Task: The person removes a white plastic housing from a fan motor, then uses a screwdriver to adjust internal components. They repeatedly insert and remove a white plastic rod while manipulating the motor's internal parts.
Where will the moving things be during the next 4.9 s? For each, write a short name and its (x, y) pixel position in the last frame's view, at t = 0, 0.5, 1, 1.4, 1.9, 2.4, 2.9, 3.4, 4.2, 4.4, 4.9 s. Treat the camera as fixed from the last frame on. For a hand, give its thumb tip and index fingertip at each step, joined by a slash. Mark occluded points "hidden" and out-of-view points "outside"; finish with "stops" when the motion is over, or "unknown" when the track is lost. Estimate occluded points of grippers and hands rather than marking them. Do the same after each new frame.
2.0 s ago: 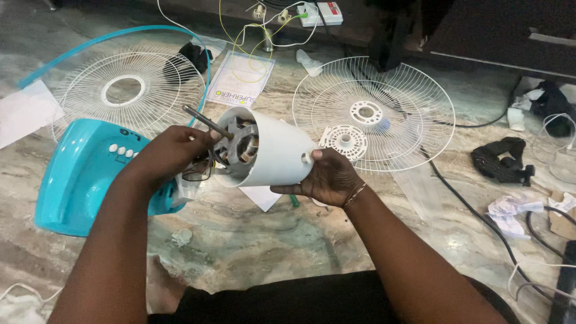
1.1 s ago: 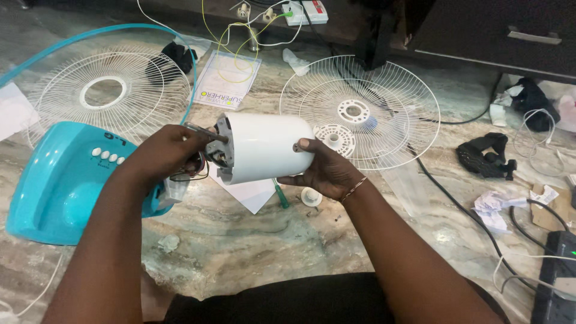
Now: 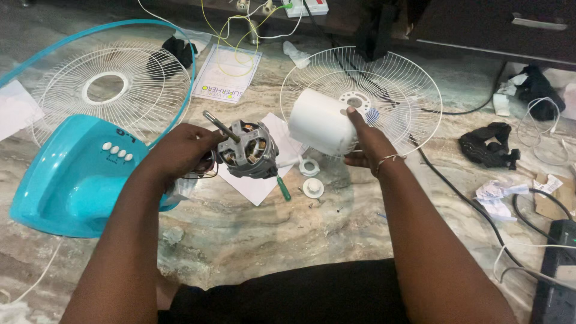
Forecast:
white plastic motor housing: (324, 122) (314, 111) stops
metal fan motor: (248, 149) (262, 172) (270, 172) (280, 178) (285, 178) (280, 174) (277, 169) stops
teal fan base: (76, 177) (90, 165) (98, 168) (113, 173) stops
white plastic rod: (288, 163) (290, 190) (292, 192) (299, 182) (298, 169) (296, 166) (292, 159) (289, 152) (291, 152) (291, 152) (288, 143)
left hand: (221, 138)/(217, 159) (251, 152)/(229, 173) (253, 149)/(239, 165) (262, 162)/(249, 174) (290, 170)/(281, 158) (292, 177)/(287, 160) (288, 168)/(282, 156) (284, 158)/(277, 151) (286, 157)/(280, 151) (285, 155)/(282, 146) (271, 128)/(277, 143)
right hand: (351, 110)/(350, 136) (299, 161)/(305, 162) (289, 192)/(300, 202) (296, 184)/(306, 198) (297, 173)/(304, 188) (298, 158)/(298, 160) (296, 153)/(302, 162) (297, 154)/(298, 151) (298, 137)/(304, 163) (298, 138)/(306, 163) (296, 132)/(299, 155)

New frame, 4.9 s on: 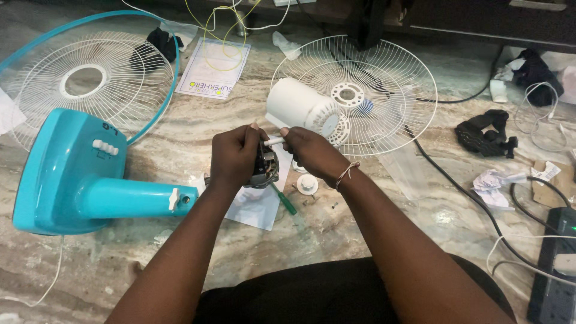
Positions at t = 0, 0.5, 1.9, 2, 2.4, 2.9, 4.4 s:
metal fan motor: (263, 166) (262, 165) (260, 162) (258, 162) (257, 162) (261, 157) (250, 156)
white plastic rod: (275, 141) (276, 139) (272, 133) (271, 133) (272, 132) (277, 126) (265, 139)
left hand: (256, 126)/(264, 142) (257, 122)/(263, 139) (255, 119)/(261, 133) (256, 118)/(261, 133) (254, 117)/(259, 132) (265, 129)/(262, 122) (259, 148)/(248, 132)
right hand: (282, 130)/(287, 154) (281, 142)/(281, 139) (283, 119)/(285, 142) (282, 122)/(283, 141) (286, 116)/(280, 130) (289, 113)/(289, 134) (276, 136)/(283, 142)

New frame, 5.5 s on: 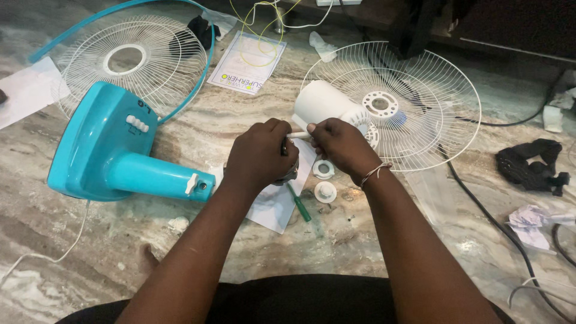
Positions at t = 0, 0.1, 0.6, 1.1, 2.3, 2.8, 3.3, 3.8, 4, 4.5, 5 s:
white plastic rod: (298, 135) (298, 133) (300, 136) (298, 137) (299, 149) stops
left hand: (291, 144)/(286, 137) (290, 144)/(286, 136) (292, 144)/(288, 137) (289, 144)/(288, 138) (293, 155)/(291, 147) (294, 155)/(291, 145) (292, 154)/(292, 144) (293, 153)/(293, 146) (293, 155)/(291, 146) (295, 157)/(292, 148) (295, 155)/(294, 142)
right hand: (308, 126)/(311, 139) (308, 128)/(311, 136) (312, 121)/(318, 150) (306, 132)/(308, 145) (315, 154)/(313, 154) (308, 153)/(303, 150) (305, 144)/(310, 146) (307, 144)/(310, 147) (306, 150)/(309, 146) (313, 130)/(322, 156) (315, 130)/(318, 156)

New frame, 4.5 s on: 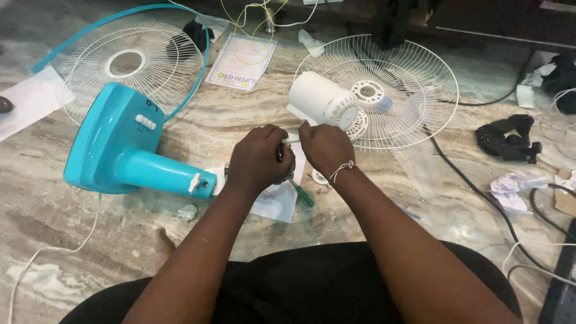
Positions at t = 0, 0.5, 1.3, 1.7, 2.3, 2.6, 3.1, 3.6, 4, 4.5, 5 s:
left hand: (287, 148)/(284, 141) (287, 147)/(285, 134) (283, 147)/(282, 137) (286, 148)/(283, 135) (294, 144)/(279, 132) (264, 124)/(277, 130) (257, 122)/(274, 131) stops
right hand: (303, 123)/(313, 148) (304, 123)/(310, 148) (302, 129)/(309, 149) (304, 128)/(310, 152) (308, 137)/(311, 150) (305, 122)/(307, 147) (299, 134)/(306, 143) (300, 144)/(309, 139) (303, 143)/(309, 135) (303, 137)/(307, 136) (308, 123)/(312, 150)

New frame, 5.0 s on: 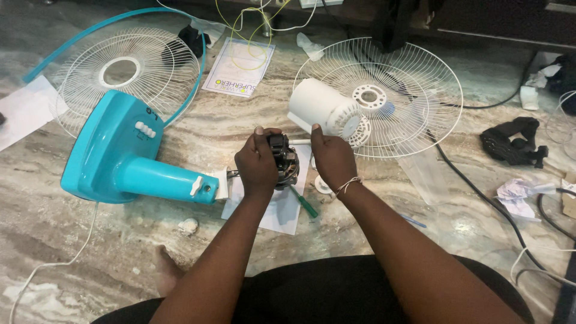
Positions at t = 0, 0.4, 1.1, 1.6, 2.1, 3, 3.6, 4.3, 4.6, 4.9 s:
left hand: (259, 128)/(278, 135) (260, 127)/(279, 133) (260, 127)/(279, 134) (259, 126)/(278, 134) (259, 126)/(278, 134) (257, 125)/(276, 132) (256, 125)/(276, 133) (263, 129)/(277, 130) (268, 128)/(280, 130) (272, 128)/(284, 132)
right hand: (313, 126)/(317, 154) (313, 126)/(315, 154) (314, 123)/(317, 158) (310, 126)/(315, 150) (311, 122)/(314, 154) (319, 124)/(315, 132) (316, 129)/(311, 130) (303, 146)/(305, 136) (303, 145)/(304, 135) (307, 131)/(306, 138)

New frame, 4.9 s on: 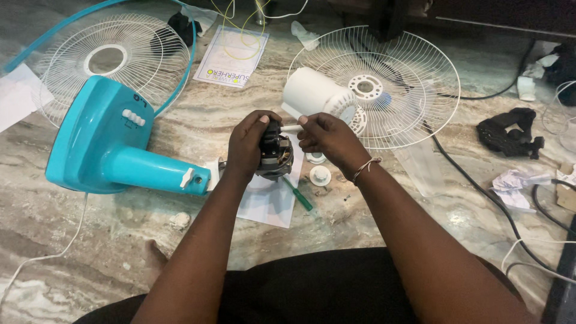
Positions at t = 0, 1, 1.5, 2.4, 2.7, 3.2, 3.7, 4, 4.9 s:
metal fan motor: (275, 151) (273, 152) (273, 151) (274, 151) (274, 151) (276, 151) (276, 154) (278, 157) (279, 166)
white plastic rod: (292, 128) (289, 129) (291, 127) (292, 127) (293, 128) (291, 129) (293, 130) (292, 132) (287, 151)
left hand: (265, 118)/(278, 123) (258, 121)/(274, 122) (256, 121)/(274, 121) (256, 125)/(276, 122) (256, 125)/(275, 122) (257, 126)/(277, 123) (266, 121)/(278, 122) (282, 131)/(272, 126) (275, 153)/(272, 143)
right hand: (301, 121)/(300, 129) (301, 137)/(298, 127) (303, 112)/(302, 144) (301, 129)/(299, 130) (302, 131)/(302, 123) (301, 124)/(308, 128) (299, 112)/(304, 142) (296, 121)/(298, 140) (294, 143)/(294, 154)

